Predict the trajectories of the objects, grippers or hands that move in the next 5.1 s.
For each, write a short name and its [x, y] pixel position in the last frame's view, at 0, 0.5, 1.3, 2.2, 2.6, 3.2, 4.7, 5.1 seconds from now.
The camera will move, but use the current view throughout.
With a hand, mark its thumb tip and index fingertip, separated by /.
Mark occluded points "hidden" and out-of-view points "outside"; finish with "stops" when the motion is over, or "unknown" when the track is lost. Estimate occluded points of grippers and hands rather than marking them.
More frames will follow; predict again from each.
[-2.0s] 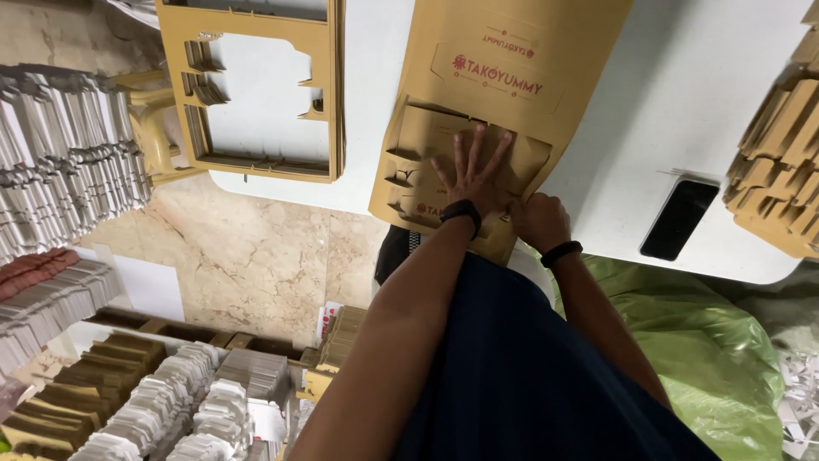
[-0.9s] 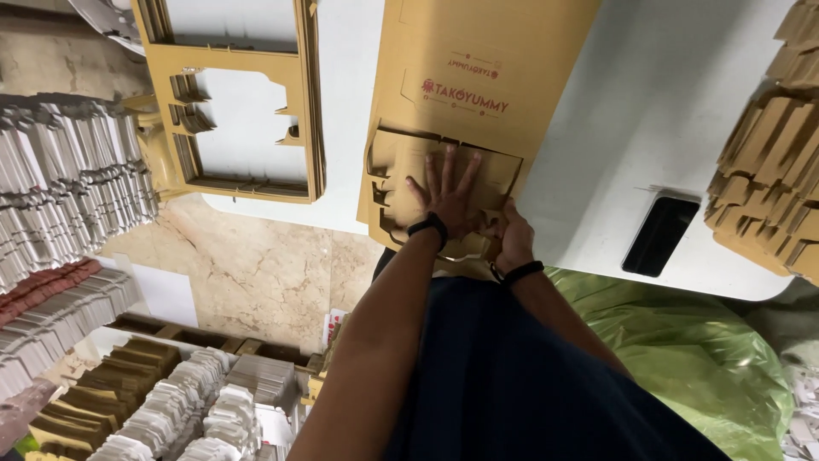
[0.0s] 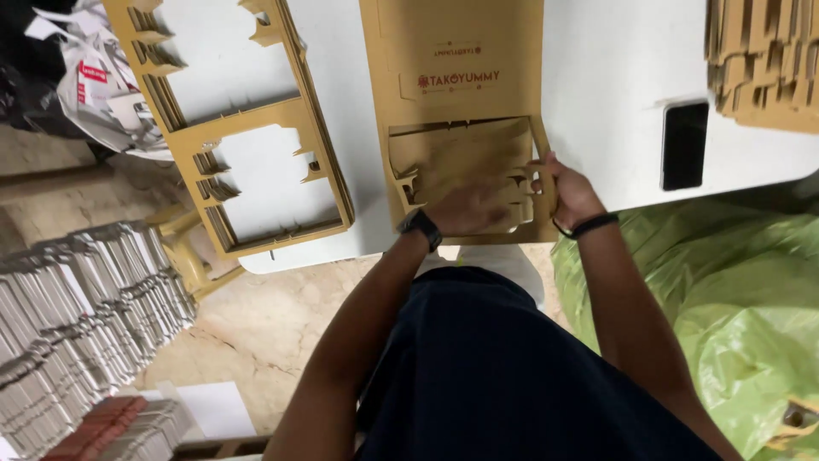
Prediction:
die-cut brown cardboard sheets: [458, 115] [472, 114] [493, 95] [481, 101] [569, 60] hidden [455, 117] [455, 121]
brown TAKOYUMMY box blanks: [463, 177] [462, 167] [547, 241] [814, 64] [805, 52] stops
left hand: [506, 214]/[497, 175] [505, 226]/[493, 220] [513, 198]/[495, 190] [480, 233]/[479, 224] [556, 123]/[525, 120] unknown
right hand: [548, 147]/[531, 163] [539, 224]/[531, 226] [610, 262]/[618, 256] outside outside [556, 219]/[593, 152] [500, 170]/[512, 164] [493, 169]/[518, 170]

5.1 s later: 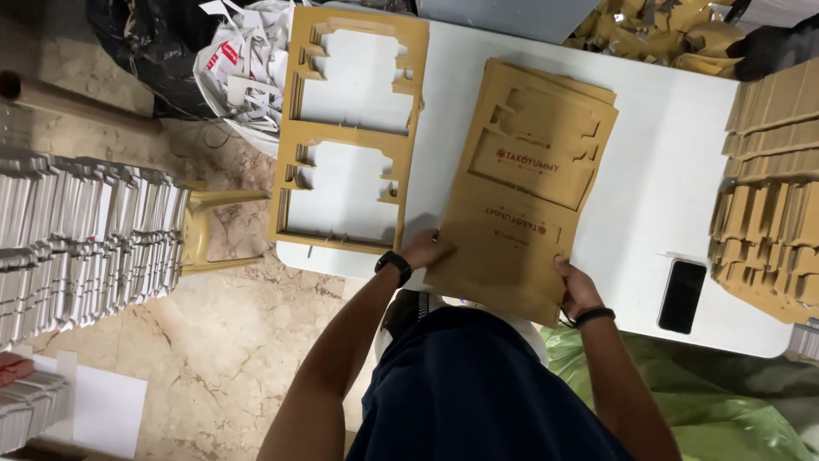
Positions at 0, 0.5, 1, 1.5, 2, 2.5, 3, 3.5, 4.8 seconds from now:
left hand: [455, 238]/[442, 239] [439, 255]/[429, 256] [454, 249]/[445, 258] [446, 247]/[436, 253] [454, 259]/[436, 267] [438, 273]/[450, 272] [448, 279]/[462, 288] [433, 276]/[435, 279] [465, 230]/[445, 194]
right hand: [544, 246]/[555, 258] [455, 265]/[464, 279] [455, 266]/[460, 277] [451, 262]/[456, 275] [457, 273]/[463, 279] [480, 276]/[490, 291] [481, 290]/[504, 301] [491, 282]/[508, 296] [533, 302]/[524, 313]

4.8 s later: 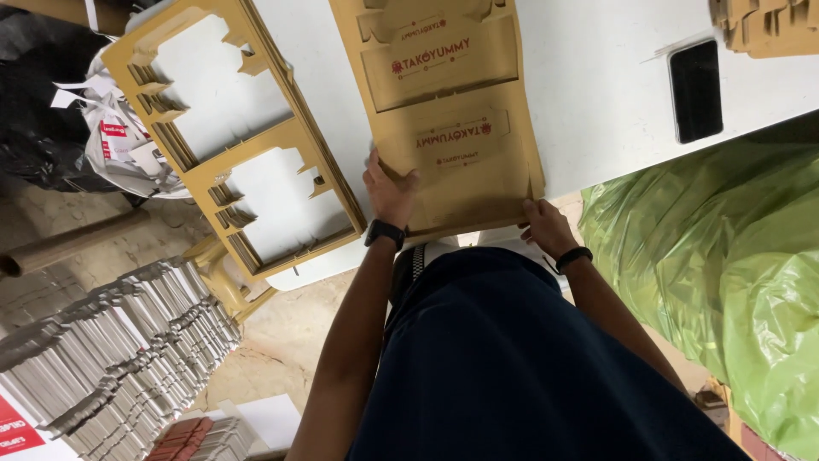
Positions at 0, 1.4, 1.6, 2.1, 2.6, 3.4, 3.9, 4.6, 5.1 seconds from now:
left hand: [415, 170]/[374, 146] [435, 168]/[433, 142] [392, 161]/[370, 148] [402, 137]/[389, 147] [403, 148]/[395, 160] [415, 168]/[406, 174] [392, 172]/[382, 177] [407, 191]/[397, 188] [405, 206]/[400, 216]
right hand: [524, 201]/[525, 213] [533, 226]/[537, 220] [539, 216]/[544, 221] [455, 162]/[464, 175] [413, 157]/[425, 174] [440, 174]/[442, 176] [409, 153]/[421, 169] [435, 199]/[444, 197] [385, 178]/[417, 190]

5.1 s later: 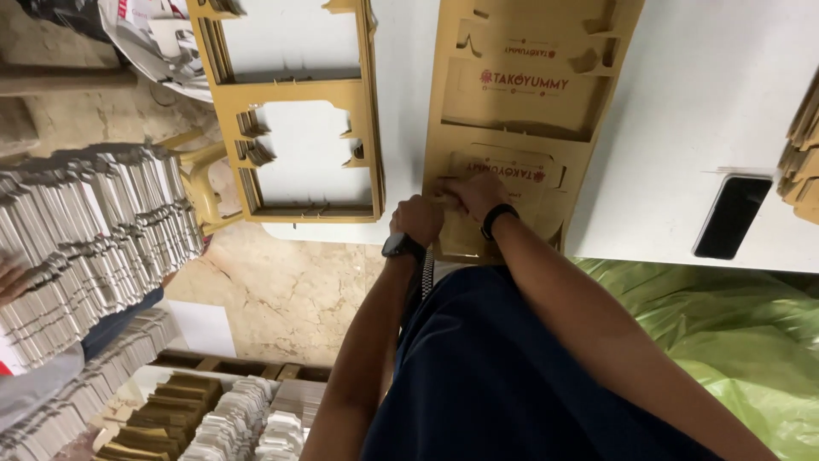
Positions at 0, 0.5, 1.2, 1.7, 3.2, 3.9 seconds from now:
left hand: [430, 207]/[422, 214] [442, 215]/[438, 206] [445, 188]/[434, 189] [439, 186]/[423, 178] [440, 176]/[424, 161] [566, 178]/[494, 136]
right hand: [431, 182]/[456, 207] [433, 184]/[458, 207] [446, 224]/[462, 233] [461, 180]/[460, 210] [560, 191]/[577, 180] [572, 176]/[573, 174]

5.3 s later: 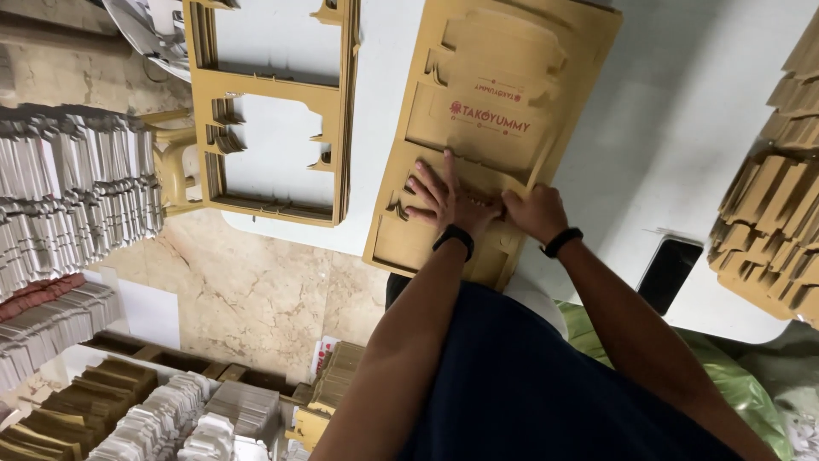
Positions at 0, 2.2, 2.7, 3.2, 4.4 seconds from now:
die-cut brown cardboard sheets: [476, 160] [433, 147] [440, 147] [450, 140] [440, 91]
right hand: [503, 194]/[523, 214] [411, 216]/[388, 212] [398, 211]/[379, 205] [399, 211]/[382, 197] [480, 232]/[486, 214]

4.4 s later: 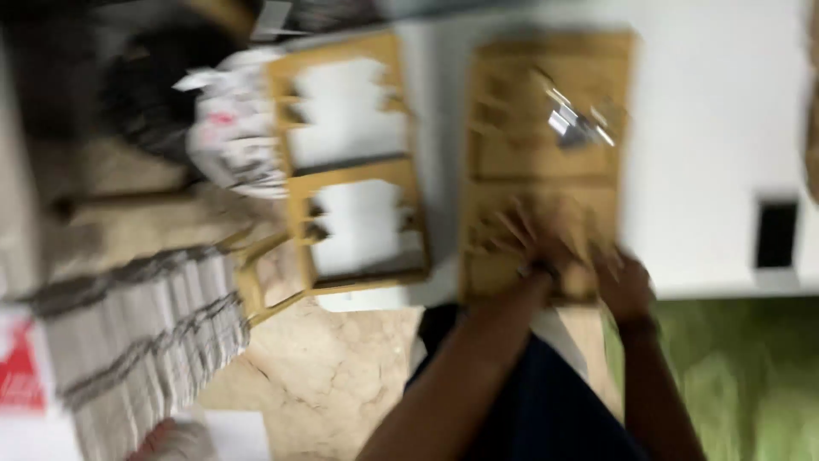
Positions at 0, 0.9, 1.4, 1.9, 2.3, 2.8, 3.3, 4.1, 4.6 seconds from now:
die-cut brown cardboard sheets: [543, 183] [577, 236] [579, 230] [576, 228] [573, 222] [578, 224] [583, 217] [582, 221] [577, 229]
left hand: [548, 219]/[509, 207] [629, 288]/[576, 233] [628, 284]/[582, 232] [615, 279]/[575, 233] [606, 267]/[563, 233] [618, 271]/[569, 232] [619, 272]/[566, 235] [554, 237]/[545, 200] [538, 244]/[533, 216]
right hand: [601, 307]/[604, 288] [624, 298]/[626, 311] [641, 290]/[631, 306] [642, 282]/[645, 298] [618, 281]/[625, 282] [636, 269]/[619, 283] [641, 265]/[643, 283] [640, 267]/[627, 270] [644, 267]/[626, 274]

